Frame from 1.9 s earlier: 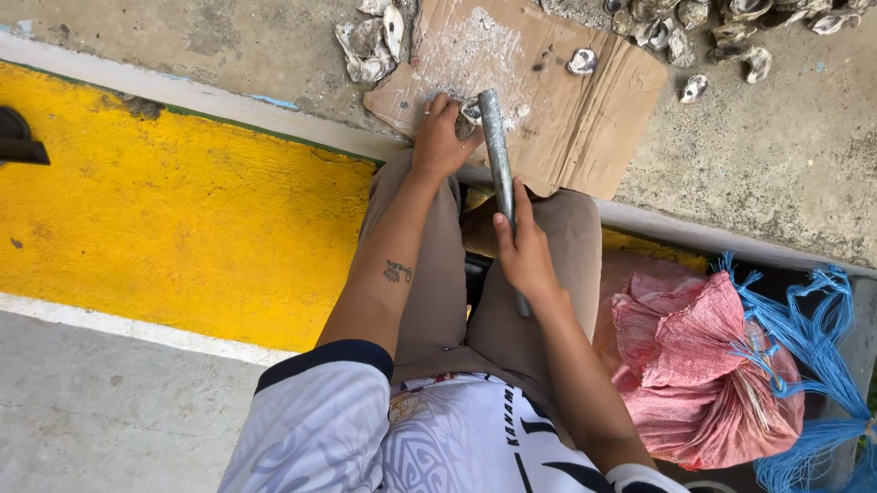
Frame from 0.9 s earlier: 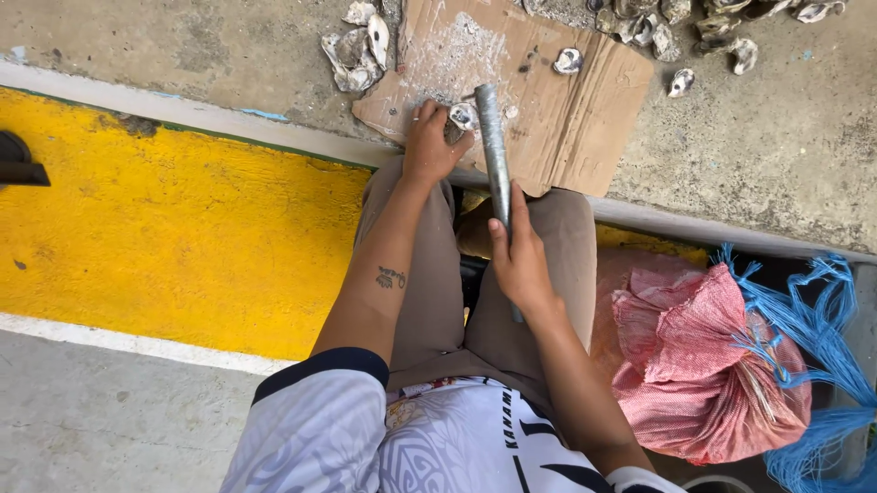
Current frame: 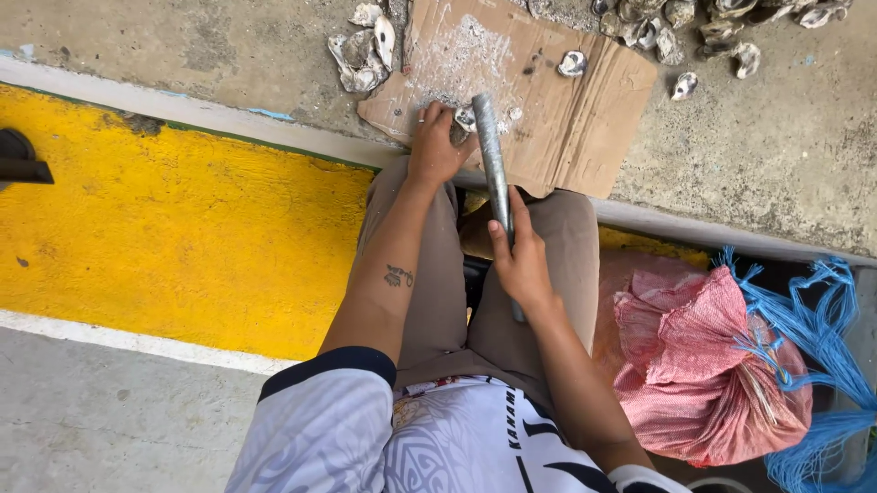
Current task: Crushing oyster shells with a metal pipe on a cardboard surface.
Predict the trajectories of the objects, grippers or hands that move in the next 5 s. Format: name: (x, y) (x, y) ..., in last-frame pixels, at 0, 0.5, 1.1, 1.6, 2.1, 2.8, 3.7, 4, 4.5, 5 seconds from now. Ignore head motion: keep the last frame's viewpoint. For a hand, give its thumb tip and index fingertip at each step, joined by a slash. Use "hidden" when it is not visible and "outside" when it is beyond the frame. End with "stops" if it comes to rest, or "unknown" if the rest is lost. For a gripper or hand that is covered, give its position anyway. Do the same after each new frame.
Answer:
metal pipe with a spike: (500, 205) (516, 202) (540, 223) (533, 226) (530, 221) (533, 221) (536, 243) (533, 238) (530, 236) (535, 214)
large white and gray oyster shell: (463, 122) (467, 123) (474, 100) (503, 88) (495, 103) (493, 102) hidden hidden hidden hidden
left hand: (475, 136)/(458, 118) (475, 137)/(456, 112) (487, 115)/(462, 84) (486, 88)/(512, 84) (474, 95)/(537, 101) (493, 110)/(490, 93) unknown
right hand: (493, 221)/(515, 186) (505, 222)/(526, 189) (541, 221)/(547, 202) (538, 220)/(538, 201) (535, 215)/(534, 197) (535, 214)/(537, 196) (539, 238)/(537, 220) (536, 232)/(534, 215) (525, 232)/(535, 210) (530, 216)/(537, 195)

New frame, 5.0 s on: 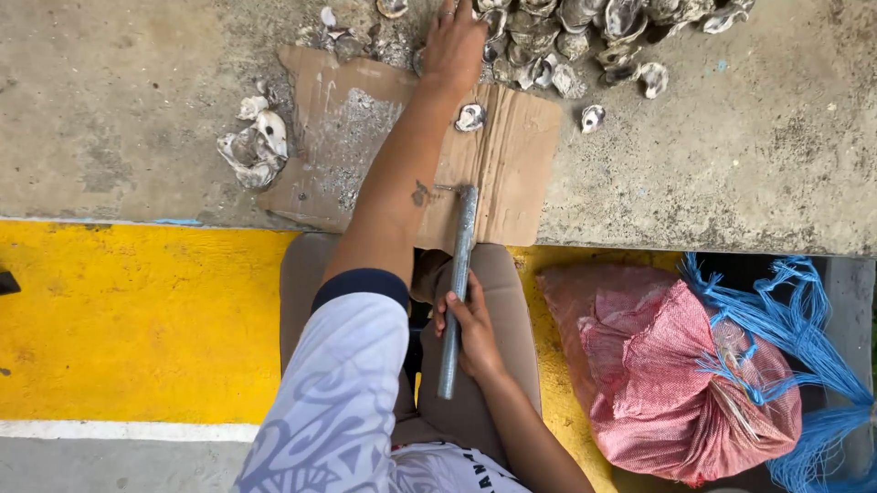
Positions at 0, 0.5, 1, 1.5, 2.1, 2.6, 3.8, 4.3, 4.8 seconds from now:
metal pipe with a spike: (458, 290) (458, 291) (474, 310) (451, 333) (446, 317) (443, 318) (445, 311) (443, 311) (454, 306)
small gray-white oyster shell: hidden (468, 63) (423, 205) (404, 212) (406, 221) stops
left hand: (474, 48)/(481, 28) (459, 77)/(456, 83) (415, 202)/(415, 193) (400, 229)/(401, 201) (404, 235)/(400, 211) stops
right hand: (449, 297)/(460, 267) (450, 295)/(464, 268) (458, 318)/(479, 283) (436, 344)/(459, 303) (434, 328)/(457, 289) (431, 335)/(454, 292) (431, 325)/(457, 285) (428, 329)/(457, 287) (437, 331)/(468, 289)

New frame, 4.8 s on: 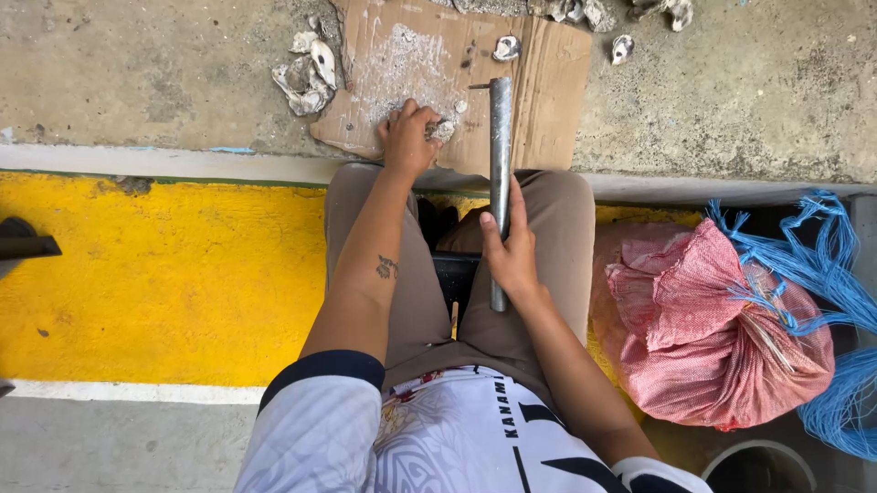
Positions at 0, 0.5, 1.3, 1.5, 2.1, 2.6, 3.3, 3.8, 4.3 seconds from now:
metal pipe with a spike: (500, 192) (492, 200) (503, 195) (485, 207) (502, 195) (504, 195) (489, 206) stops

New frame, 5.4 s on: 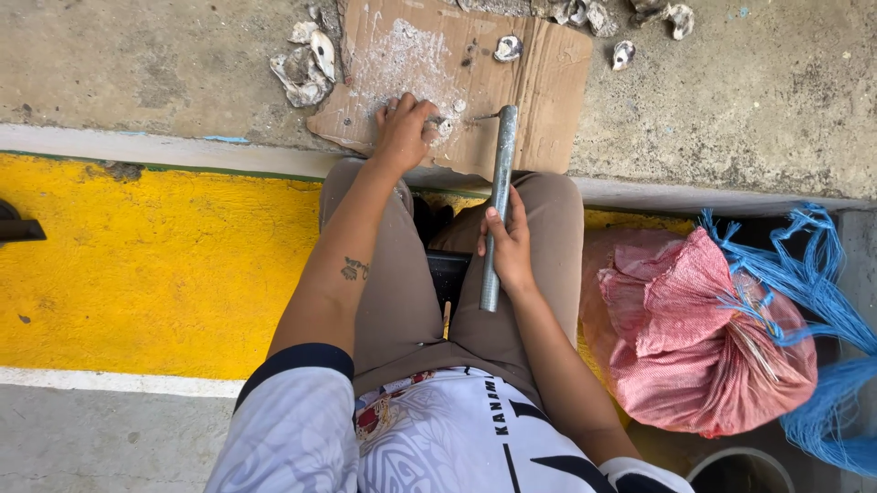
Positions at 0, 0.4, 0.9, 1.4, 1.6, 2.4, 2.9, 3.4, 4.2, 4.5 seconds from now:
metal pipe with a spike: (499, 207) (491, 207) (496, 206) (494, 207) (496, 207) (498, 223) (509, 222) (714, 119) (610, 40) (599, 59)
small gray-white oyster shell: (437, 129) (449, 129) (455, 122) (465, 151) (470, 151) hidden hidden hidden hidden hidden
left hand: (436, 139)/(436, 116) (447, 145)/(443, 106) (452, 129)/(450, 109) (462, 160)/(452, 144) (467, 148)/(454, 143) unknown
right hand: (490, 209)/(505, 183) (479, 214)/(500, 184) (484, 213)/(504, 184) (483, 212)/(505, 183) (484, 211)/(503, 184) (487, 225)/(503, 198) (497, 225)/(514, 194) (720, 121)/(730, 106) (615, 23)/(613, 21) (602, 52)/(604, 40)

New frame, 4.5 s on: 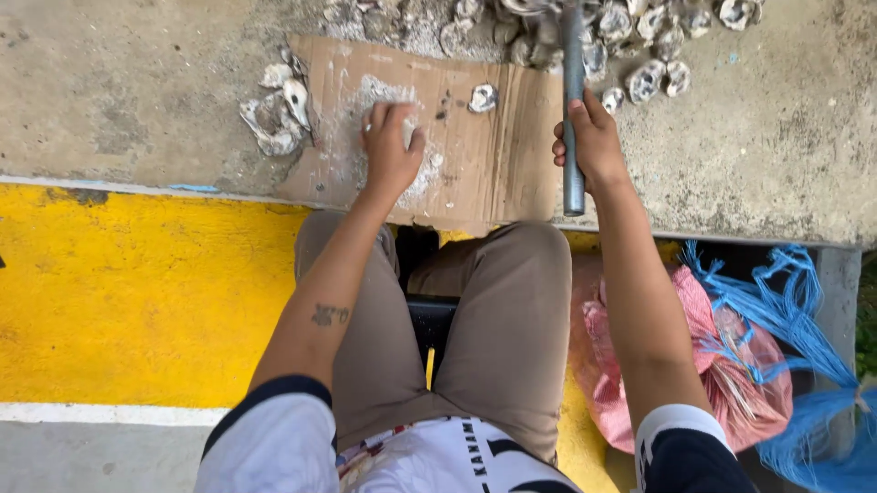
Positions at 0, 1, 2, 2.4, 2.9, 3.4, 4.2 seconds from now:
metal pipe with a spike: (574, 107) (533, 234) (491, 272) (481, 270) (470, 270) stops
rough gray-brown oyster shell: hidden (520, 74) (421, 184) (428, 179) stops
left hand: (419, 134)/(414, 112) (516, 92)/(531, 31) (418, 203)/(407, 170) (428, 195)/(420, 167) stops
right hand: (577, 102)/(580, 86) (549, 233)/(534, 210) (481, 280)/(481, 262) (473, 282)/(479, 255) (459, 285)/(478, 256) stops

